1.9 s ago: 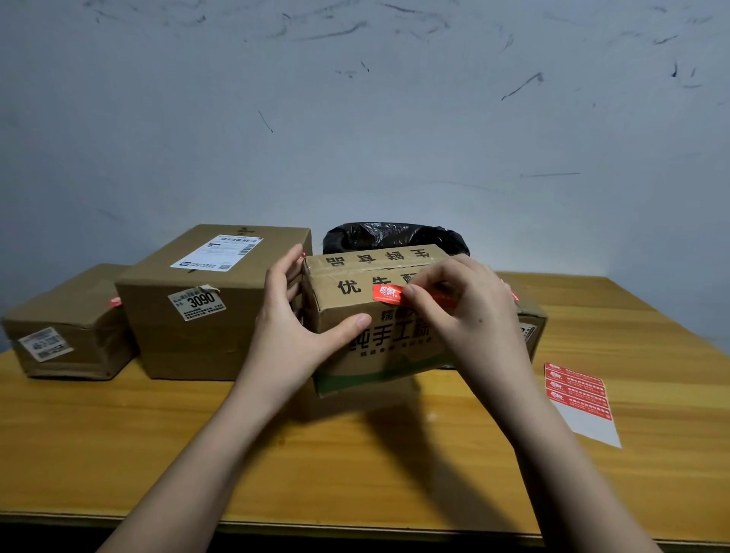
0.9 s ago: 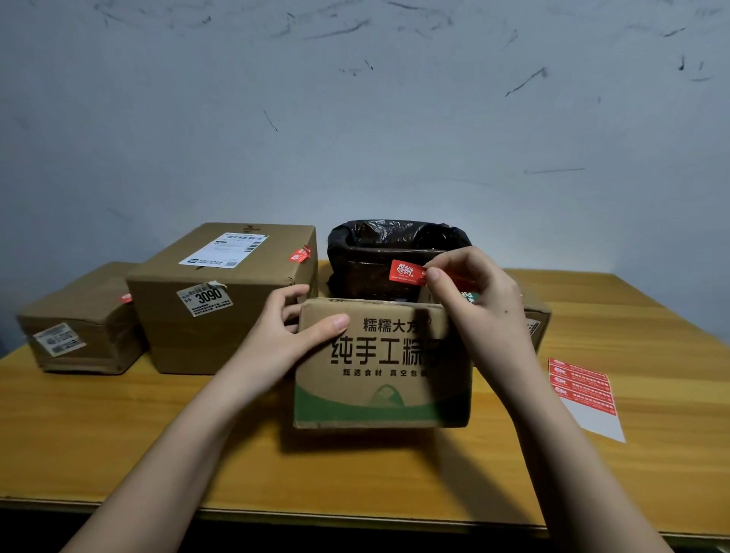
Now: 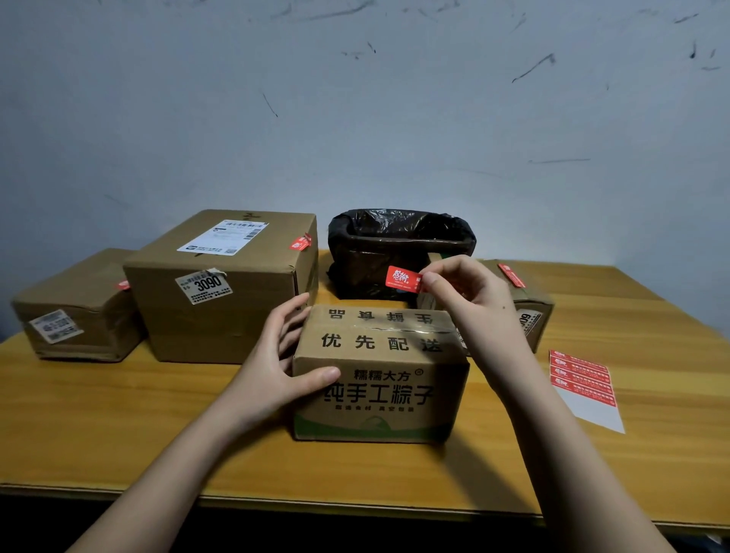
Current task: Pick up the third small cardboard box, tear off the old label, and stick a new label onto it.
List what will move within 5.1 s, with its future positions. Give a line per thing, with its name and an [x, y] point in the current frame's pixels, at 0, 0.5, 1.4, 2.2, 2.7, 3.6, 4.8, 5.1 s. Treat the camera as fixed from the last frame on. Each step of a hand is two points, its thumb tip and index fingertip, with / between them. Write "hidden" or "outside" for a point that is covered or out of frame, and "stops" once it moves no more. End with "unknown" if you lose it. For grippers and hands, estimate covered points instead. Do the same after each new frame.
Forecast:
old red label: [404, 279] [402, 280] [404, 234] [413, 167] [411, 176] [405, 195] hidden hidden
left hand: [338, 382]/[312, 290] [337, 351]/[325, 268] [403, 219]/[408, 215] [405, 161]/[406, 152] [398, 169]/[397, 169] [401, 194]/[400, 188] [393, 230]/[391, 234] [396, 218]/[393, 223]
right hand: [425, 273]/[421, 277] [416, 281]/[417, 279] [397, 241]/[415, 221] [410, 157]/[408, 158] [404, 168]/[410, 164] [409, 199]/[411, 189] [401, 224]/[396, 234] [415, 216]/[404, 214]

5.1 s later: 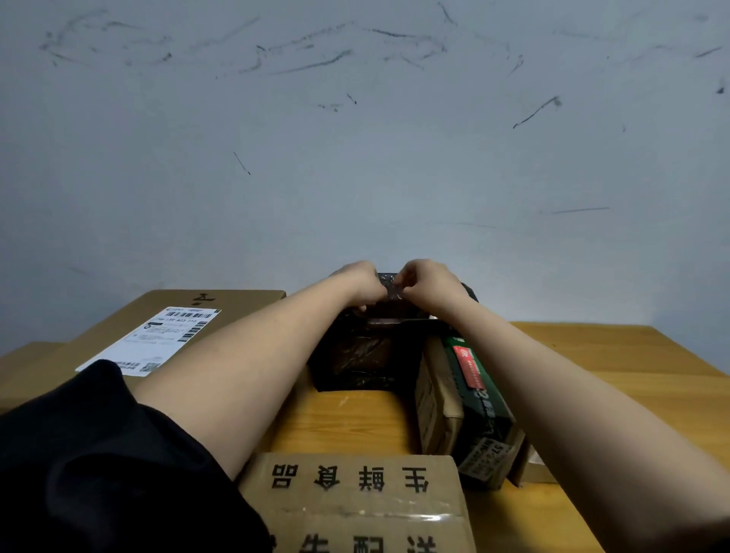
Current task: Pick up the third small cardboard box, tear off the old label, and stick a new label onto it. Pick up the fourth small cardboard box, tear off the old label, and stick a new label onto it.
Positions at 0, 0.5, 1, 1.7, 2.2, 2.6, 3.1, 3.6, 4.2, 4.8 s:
sheet of red labels: outside outside outside outside outside outside outside [667, 517] [671, 528] [670, 534]
new red label: hidden outside outside hidden hidden outside outside [659, 517] [653, 523] [658, 525]
left hand: [384, 292]/[381, 300] [444, 264]/[449, 271] [589, 364]/[600, 350] [645, 534]/[649, 500] outside/[636, 495] [629, 510]/[620, 497] [660, 530]/[619, 470] [623, 484]/[608, 458] [660, 537]/[659, 485] [660, 543]/[661, 488]
right hand: [408, 289]/[394, 287] [465, 273]/[457, 289] [600, 388]/[591, 395] [659, 532]/[665, 486] [654, 529]/[667, 484] [682, 521]/[712, 466] [724, 511]/outside [673, 527]/[688, 499] [702, 531]/[683, 496] [692, 546]/[686, 508]

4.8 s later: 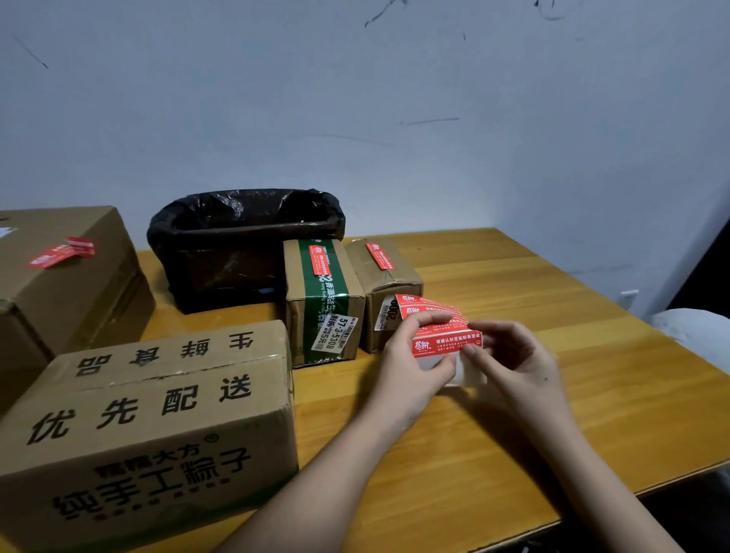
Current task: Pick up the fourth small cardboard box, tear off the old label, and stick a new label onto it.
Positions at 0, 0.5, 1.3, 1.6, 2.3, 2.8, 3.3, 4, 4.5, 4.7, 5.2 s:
sheet of red labels: [445, 340] [445, 355] [446, 356] [441, 353] [470, 387] [481, 383] [484, 369] [474, 369] stops
new red label: [447, 342] [443, 342] [440, 347] [445, 350] [498, 332] [495, 332] [498, 328] [317, 228] [118, 299] [126, 326] [132, 341]
left hand: [453, 357]/[453, 318] [452, 353]/[447, 320] [454, 358]/[456, 316] [466, 371]/[464, 316] [480, 399]/[464, 333] [523, 447]/[485, 393] [479, 365]/[470, 340] [279, 210]/[268, 229] [89, 262]/[67, 303] [83, 289]/[63, 327] [89, 313]/[64, 342]
right hand: [463, 347]/[467, 327] [475, 340]/[477, 329] [472, 343]/[470, 340] [476, 346]/[476, 341] [532, 325]/[532, 321] [525, 325]/[526, 322] [526, 326]/[531, 321] [369, 210]/[373, 208] [183, 262]/[179, 267] [186, 296]/[188, 307] [189, 303]/[192, 315]

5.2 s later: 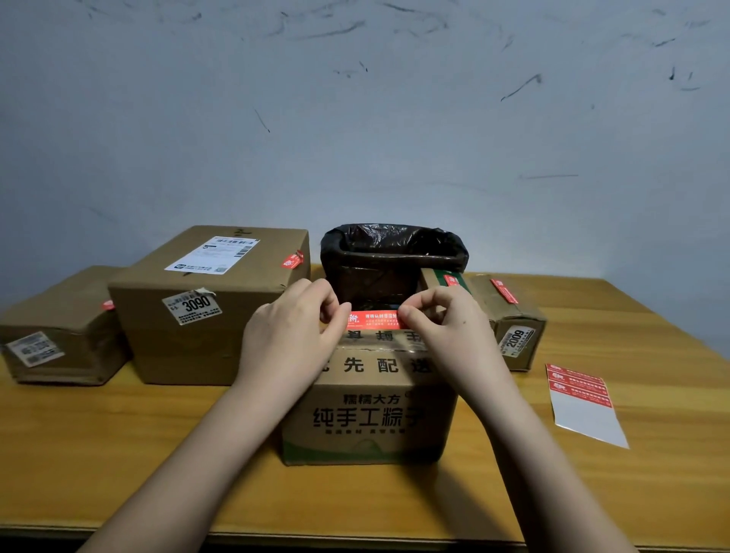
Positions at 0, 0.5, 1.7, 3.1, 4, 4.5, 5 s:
small cardboard box with green print: [366, 399] [366, 399] [366, 399] [366, 399] [366, 399] [381, 391] [401, 353]
new red label: [373, 320] [371, 334] [367, 347] [391, 279] stops
left hand: [347, 299]/[332, 315] [348, 307]/[333, 322] [347, 315]/[331, 323] [380, 381]/[379, 336] [325, 369]/[303, 314] [351, 363]/[321, 312] [386, 304]/[342, 252]
right hand: [399, 303]/[400, 311] [394, 316]/[398, 322] [387, 328]/[390, 300] [379, 383]/[377, 341] [430, 345]/[450, 301] [420, 397]/[438, 313] [422, 383]/[462, 311]

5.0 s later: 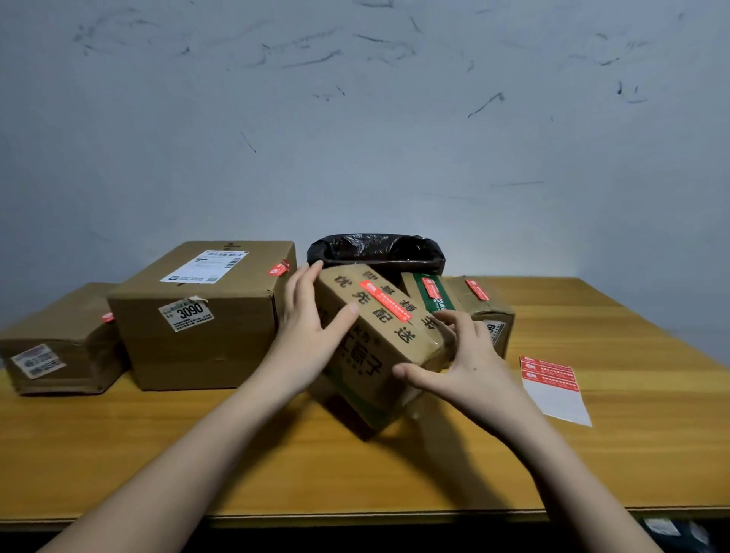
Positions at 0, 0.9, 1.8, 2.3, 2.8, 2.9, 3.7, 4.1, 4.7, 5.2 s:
small cardboard box with green print: [374, 342] [355, 312] [369, 312] [368, 312] [356, 313] stops
large cardboard box marked 3090: [203, 315] [203, 315] [203, 315] [203, 315] [203, 315] [203, 315] [205, 311] [222, 272] [182, 245] [183, 267]
left hand: [360, 300]/[321, 257] [347, 295]/[331, 284] [361, 305]/[343, 292] [363, 302]/[338, 281] [263, 275]/[253, 239] [225, 270]/[205, 238] [145, 288]/[120, 293] [143, 273]/[131, 253] [246, 273]/[221, 212] [277, 226]/[269, 186]
right hand: [393, 368]/[430, 305] [362, 318]/[381, 282] [381, 332]/[398, 307] [382, 332]/[394, 300] [308, 288]/[311, 254] [271, 293]/[293, 254] [232, 323]/[285, 281] [265, 281]/[309, 257] [309, 273]/[287, 273] [293, 287]/[273, 292]

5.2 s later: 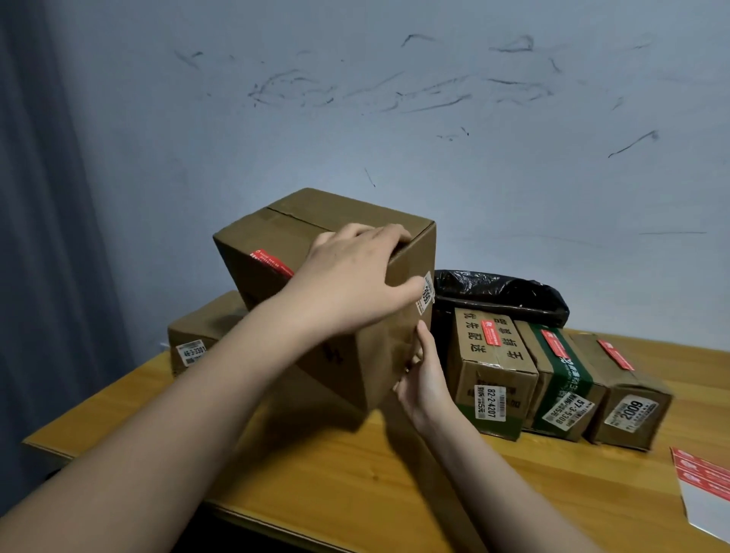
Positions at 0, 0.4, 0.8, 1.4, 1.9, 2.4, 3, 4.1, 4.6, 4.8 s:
large cardboard box marked 3090: [331, 296] [324, 332] [316, 339] [323, 338] [319, 343] [335, 346] [324, 346] stops
creased red label: [271, 263] [271, 263] [271, 263] [271, 263] [271, 263] [271, 263] [271, 263] [342, 336] stops
left hand: [429, 271]/[416, 230] [434, 324]/[422, 256] [440, 370]/[425, 261] [440, 356]/[434, 296] [440, 359]/[423, 259] [316, 362]/[295, 307] [309, 357]/[292, 304] [320, 354]/[300, 304] stops
right hand: [411, 323]/[388, 324] [418, 325]/[384, 340] [406, 348]/[387, 347] [410, 355]/[403, 362] [410, 311]/[409, 283] [405, 307]/[411, 276] [380, 320]/[376, 317] [381, 338]/[388, 335] [386, 335]/[393, 338] [385, 336]/[392, 341]

